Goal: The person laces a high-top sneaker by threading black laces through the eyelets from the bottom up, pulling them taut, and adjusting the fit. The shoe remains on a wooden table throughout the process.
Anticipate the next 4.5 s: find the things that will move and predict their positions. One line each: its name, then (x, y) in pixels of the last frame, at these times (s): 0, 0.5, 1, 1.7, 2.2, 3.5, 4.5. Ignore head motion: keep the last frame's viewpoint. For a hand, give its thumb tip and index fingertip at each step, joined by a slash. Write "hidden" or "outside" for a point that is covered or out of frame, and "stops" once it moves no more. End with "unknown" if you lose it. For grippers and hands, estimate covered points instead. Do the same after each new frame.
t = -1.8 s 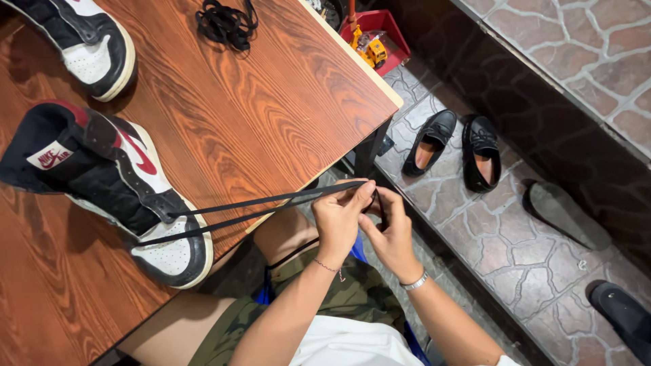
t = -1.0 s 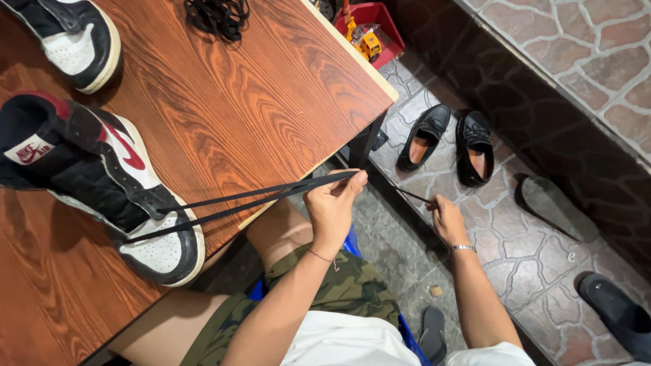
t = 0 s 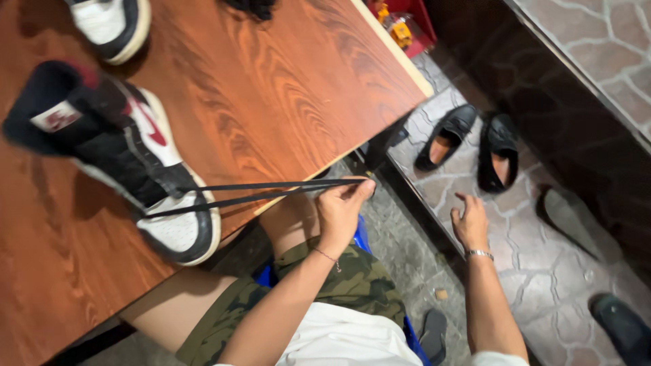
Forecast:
black, white and red high-top sneaker: (120, 161) (120, 161) (120, 161) (138, 157) (135, 162) (149, 153) (144, 156)
black shoelace: (270, 190) (237, 198) (204, 199) (231, 193) (236, 192) (192, 201) (205, 200)
left hand: (369, 184)/(367, 181) (372, 197)/(368, 188) (343, 238)/(337, 227) (200, 216)/(191, 181) (191, 215)/(185, 181) (154, 208)/(143, 194) (143, 205)/(133, 196)
right hand: (453, 206)/(458, 190) (281, 212)/(274, 196) (234, 202)/(227, 189) (256, 188)/(263, 183) (266, 187)/(275, 182) (190, 193)/(185, 168) (210, 172)/(214, 166)

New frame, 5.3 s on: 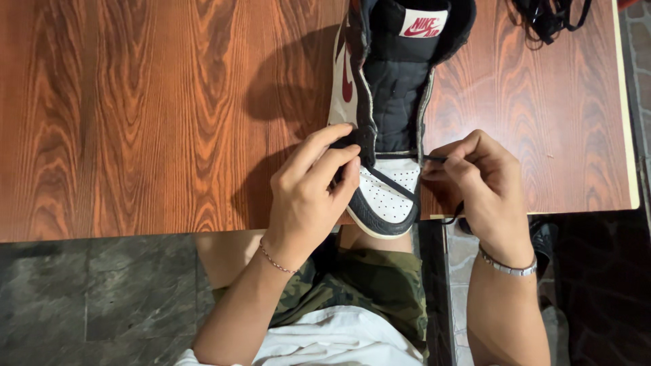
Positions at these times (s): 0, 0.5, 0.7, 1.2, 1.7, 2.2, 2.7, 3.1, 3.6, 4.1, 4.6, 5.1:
black, white and red high-top sneaker: (389, 110) (390, 108) (389, 106) (389, 104) (392, 106) (393, 107) (382, 103) (380, 121) stops
black shoelace: (399, 178) (397, 163) (388, 170) (377, 175) (404, 175) (413, 176) (409, 194) (436, 225) (410, 196) (387, 207) (450, 260) (451, 263)
left hand: (353, 157)/(352, 147) (352, 162)/(349, 152) (352, 163)/(348, 155) (351, 160)/(347, 152) (353, 162)/(347, 154) (355, 163)/(350, 153) (363, 163)/(366, 153) (460, 231)/(479, 215) (505, 277)/(514, 266) (531, 285)/(539, 274) (537, 286)/(543, 275) (539, 291)/(548, 281)
right hand: (452, 154)/(447, 161) (407, 168)/(407, 153) (387, 166)/(395, 153) (381, 165)/(385, 154) (432, 164)/(433, 152) (446, 167)/(450, 168) (425, 226)/(429, 208) (442, 252)/(451, 248) (499, 271)/(502, 267) (498, 276)/(499, 273) (522, 309)/(522, 306) (532, 316)/(531, 311)

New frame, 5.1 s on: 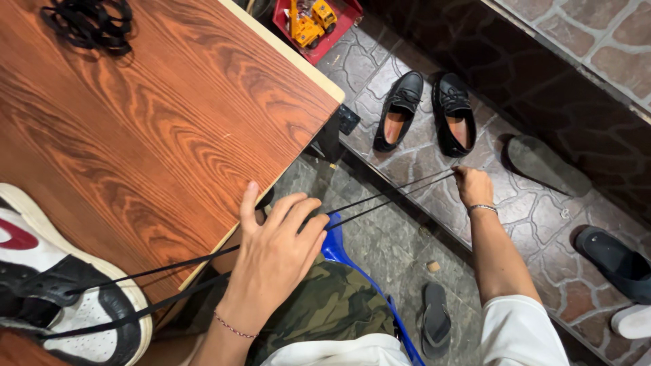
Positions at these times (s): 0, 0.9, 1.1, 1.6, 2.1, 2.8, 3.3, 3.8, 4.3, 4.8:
black, white and red high-top sneaker: (56, 290) (56, 290) (56, 290) (29, 269) (32, 255) (47, 248) stops
black shoelace: (331, 218) (130, 334) (103, 348) (69, 336) (104, 305) (83, 352) outside outside outside outside
left hand: (324, 236)/(324, 220) outside outside (35, 358)/outside (22, 359)/outside outside/(92, 338) outside outside outside outside
right hand: (453, 170)/(451, 165) (284, 212)/(272, 207) (157, 273)/(148, 266) (73, 290)/(77, 277) (89, 252)/(103, 252) (152, 347)/(159, 329) outside outside (145, 224)/(150, 212) outside

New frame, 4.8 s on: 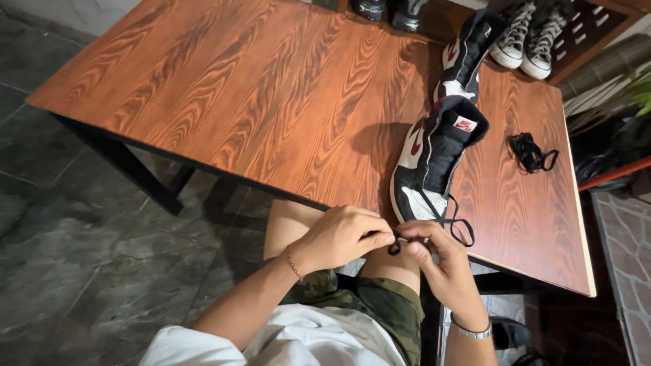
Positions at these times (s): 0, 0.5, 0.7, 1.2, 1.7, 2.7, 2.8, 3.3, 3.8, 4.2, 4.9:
black shoelace: (432, 229) (426, 219) (448, 219) (477, 210) (515, 194) (477, 173) (475, 172) (470, 186) (478, 184) (504, 192) (525, 197)
left hand: (392, 240)/(388, 238) (378, 221)/(374, 219) (356, 204)/(354, 201) (401, 186)/(398, 183) (468, 160)/(464, 156) (443, 150)/(439, 149) (445, 149)/(442, 148) (441, 175)/(438, 173) (445, 164)/(440, 166) (450, 172)/(445, 171) (447, 172)/(443, 168)
right hand: (409, 245)/(405, 236) (456, 226)/(453, 228) (510, 234)/(503, 239) (518, 212)/(534, 197) (524, 222)/(509, 222) (435, 266)/(435, 263) (437, 269)/(435, 267) (485, 206)/(481, 199) (477, 190)/(481, 190) (440, 186)/(445, 180) (451, 179)/(459, 171)

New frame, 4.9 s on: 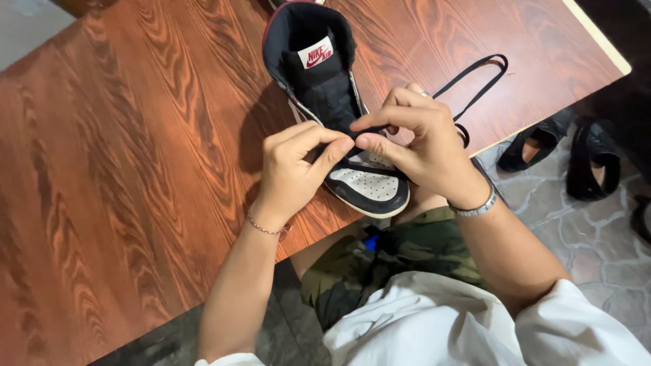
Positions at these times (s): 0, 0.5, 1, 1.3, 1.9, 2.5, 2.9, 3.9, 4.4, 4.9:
black, white and red high-top sneaker: (334, 110) (344, 121) (339, 123) (333, 119) (343, 134) (346, 132) (344, 137) (329, 137) (329, 145) (329, 144)
black shoelace: (453, 102) (473, 120) (465, 122) (459, 122) (453, 125) (453, 145) (452, 145) (442, 129) (445, 132) (446, 133)
left hand: (348, 143)/(341, 140) (342, 164)/(350, 141) (344, 170)/(339, 153) (341, 168)/(334, 150) (336, 181)/(331, 170) (337, 186)/(328, 174) (337, 186)/(329, 174) (327, 186)/(319, 177) stops
right hand: (360, 145)/(360, 127) (366, 148)/(370, 138) (361, 159)/(364, 150) (354, 161)/(354, 151) (369, 148)/(371, 142) (358, 180)/(358, 174) (353, 184)/(355, 177) (351, 171)/(353, 164) (347, 179)/(349, 171) (348, 181)/(349, 173)

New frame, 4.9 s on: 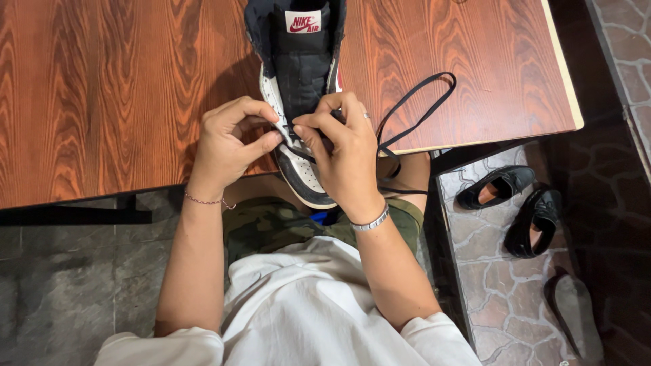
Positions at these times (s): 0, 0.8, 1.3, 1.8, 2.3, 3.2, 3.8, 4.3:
black, white and red high-top sneaker: (303, 97) (305, 85) (301, 104) (293, 106) (287, 97) (298, 92) (304, 99) (305, 98)
black shoelace: (402, 126) (405, 119) (387, 133) (190, 134) (157, 131) (214, 121) (120, 119) (203, 130)
left hand: (280, 134)/(275, 118) (287, 128)/(277, 116) (234, 134)/(229, 137) (76, 133)/(74, 138) (269, 129)/(256, 125) (155, 93)/(135, 79) (272, 132)/(261, 128) (197, 129)/(191, 126)
right hand: (297, 128)/(300, 120) (296, 124)/(301, 116) (289, 132)/(298, 129) (287, 134)/(296, 131) (284, 129)/(291, 124) (291, 123)/(297, 118) (294, 130)/(302, 124) (296, 131)/(306, 127)

